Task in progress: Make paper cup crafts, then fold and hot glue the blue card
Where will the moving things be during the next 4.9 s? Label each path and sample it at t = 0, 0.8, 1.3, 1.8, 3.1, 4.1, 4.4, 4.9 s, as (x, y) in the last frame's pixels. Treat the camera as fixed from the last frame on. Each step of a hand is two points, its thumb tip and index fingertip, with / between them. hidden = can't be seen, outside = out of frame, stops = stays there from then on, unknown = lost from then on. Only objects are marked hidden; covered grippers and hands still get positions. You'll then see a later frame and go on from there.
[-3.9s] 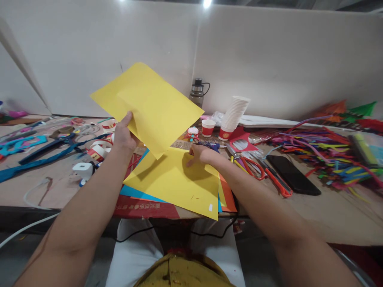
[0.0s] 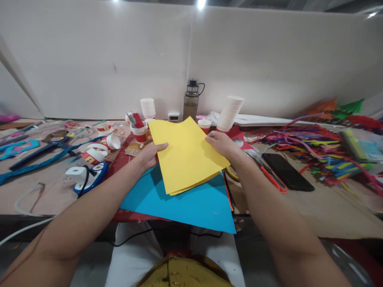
stack of yellow card sheets: (183, 157) (182, 141) (183, 138) (183, 137) (190, 165) (166, 118) (132, 80) (136, 87)
golden yellow card sheet: (189, 155) (183, 141) (184, 138) (184, 137) (190, 165) (166, 118) (132, 80) (136, 87)
blue card sheet: (183, 203) (183, 203) (183, 203) (183, 203) (183, 203) (183, 203) (183, 203) (180, 191)
left hand: (170, 144)/(173, 138) (168, 137)/(167, 127) (168, 137)/(167, 125) (167, 135)/(169, 126) (173, 149)/(177, 145) (150, 123)/(149, 116) (122, 109)/(123, 102) (125, 112)/(124, 105)
right hand: (206, 138)/(207, 142) (203, 139)/(203, 136) (204, 136)/(203, 134) (205, 135)/(203, 133) (220, 120)/(216, 121) (201, 132)/(196, 136) (183, 166)/(182, 154) (182, 176)/(182, 158)

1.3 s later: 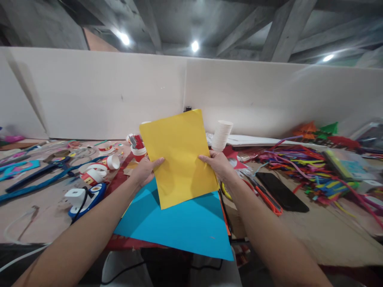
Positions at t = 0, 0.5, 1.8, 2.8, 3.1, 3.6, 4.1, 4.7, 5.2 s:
stack of yellow card sheets: (179, 159) (179, 159) (185, 185) (164, 141) (136, 111) (139, 116) (139, 117) (160, 146) (161, 167)
golden yellow card sheet: (180, 159) (180, 159) (185, 185) (164, 141) (136, 111) (139, 116) (139, 117) (160, 146) (161, 167)
blue card sheet: (178, 221) (178, 221) (178, 221) (178, 221) (178, 221) (176, 213) (196, 158) (224, 138) (189, 158)
left hand: (165, 158)/(165, 147) (164, 157)/(166, 148) (169, 169)/(173, 165) (150, 146)/(149, 140) (125, 134)/(127, 128) (127, 135)/(127, 130) (126, 136)/(125, 130) (146, 147)/(145, 140) (164, 159)/(165, 155)
right hand: (198, 157)/(197, 155) (198, 156)/(198, 154) (211, 144)/(208, 144) (195, 154)/(191, 157) (178, 186)/(178, 174) (178, 197)/(179, 178) (207, 151)/(207, 147) (228, 140)/(228, 138) (199, 154)/(199, 149)

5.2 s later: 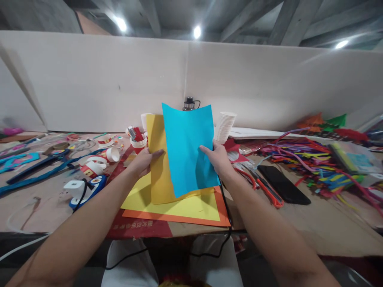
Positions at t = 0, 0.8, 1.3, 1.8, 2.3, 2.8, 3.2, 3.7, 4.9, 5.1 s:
stack of yellow card sheets: (162, 159) (153, 157) (141, 139) (116, 128) (86, 116) (84, 115) (82, 116) (83, 116) (78, 119) (75, 118)
blue card sheet: (190, 150) (183, 153) (174, 143) (152, 124) (130, 107) (129, 108) (127, 108) (128, 109) (122, 106) (119, 105)
pale yellow card sheet: (174, 203) (174, 203) (174, 203) (174, 203) (174, 203) (172, 190) (173, 201) (173, 207) (180, 202) (180, 202)
orange card sheet: (177, 218) (177, 218) (177, 218) (177, 218) (177, 218) (177, 218) (177, 218) (177, 218) (134, 195) (133, 196)
left hand: (164, 151)/(166, 147) (156, 140)/(168, 141) (159, 144)/(160, 136) unknown
right hand: (200, 146)/(201, 142) (198, 147)/(201, 144) (198, 146)/(201, 136) (200, 144)/(194, 145) (172, 185)/(177, 161) (170, 182)/(174, 160) (171, 179)/(174, 167) (174, 188)/(176, 169) (183, 180)/(179, 168) (182, 180)/(178, 168)

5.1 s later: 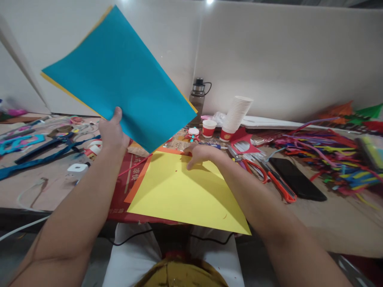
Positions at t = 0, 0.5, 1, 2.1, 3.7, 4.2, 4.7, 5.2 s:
stack of yellow card sheets: (72, 96) (68, 99) (45, 107) (44, 107) (129, 110) (150, 123) (183, 153) (182, 158)
blue card sheet: (120, 80) (115, 78) (87, 73) (88, 73) (171, 125) (183, 143) (181, 153) (180, 156)
pale yellow card sheet: (187, 191) (182, 187) (171, 182) (172, 191) (189, 202) stops
orange card sheet: (138, 182) (133, 186) (123, 182) (126, 179) (206, 228) stops
left hand: (121, 107)/(114, 105) (116, 106)/(111, 106) (94, 104)/(89, 103) (93, 100)/(91, 98) unknown
right hand: (188, 169)/(184, 156) (187, 164)/(181, 154) (180, 160)/(176, 152) (140, 159)/(139, 158) (216, 123)/(196, 131) (201, 140)/(199, 137) (199, 144)/(196, 143) (199, 142)/(197, 143)

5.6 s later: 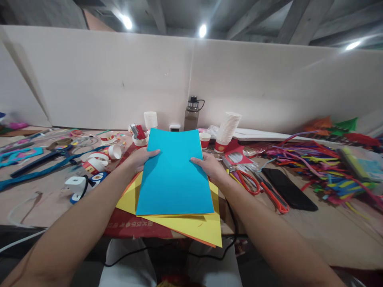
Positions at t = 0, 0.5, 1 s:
stack of yellow card sheets: (175, 174) (170, 192) (168, 200)
blue card sheet: (175, 171) (170, 188) (167, 196)
left hand: (162, 151)/(162, 147) (162, 161)/(161, 159) unknown
right hand: (190, 159)/(189, 156) (185, 174)/(185, 170) (188, 179)/(193, 176)

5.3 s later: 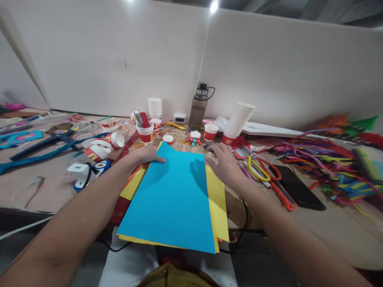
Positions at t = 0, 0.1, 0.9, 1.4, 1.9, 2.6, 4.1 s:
right hand: (207, 157)/(207, 150) (196, 162)/(195, 153) (180, 179)/(178, 163) (180, 178)/(178, 162) unknown

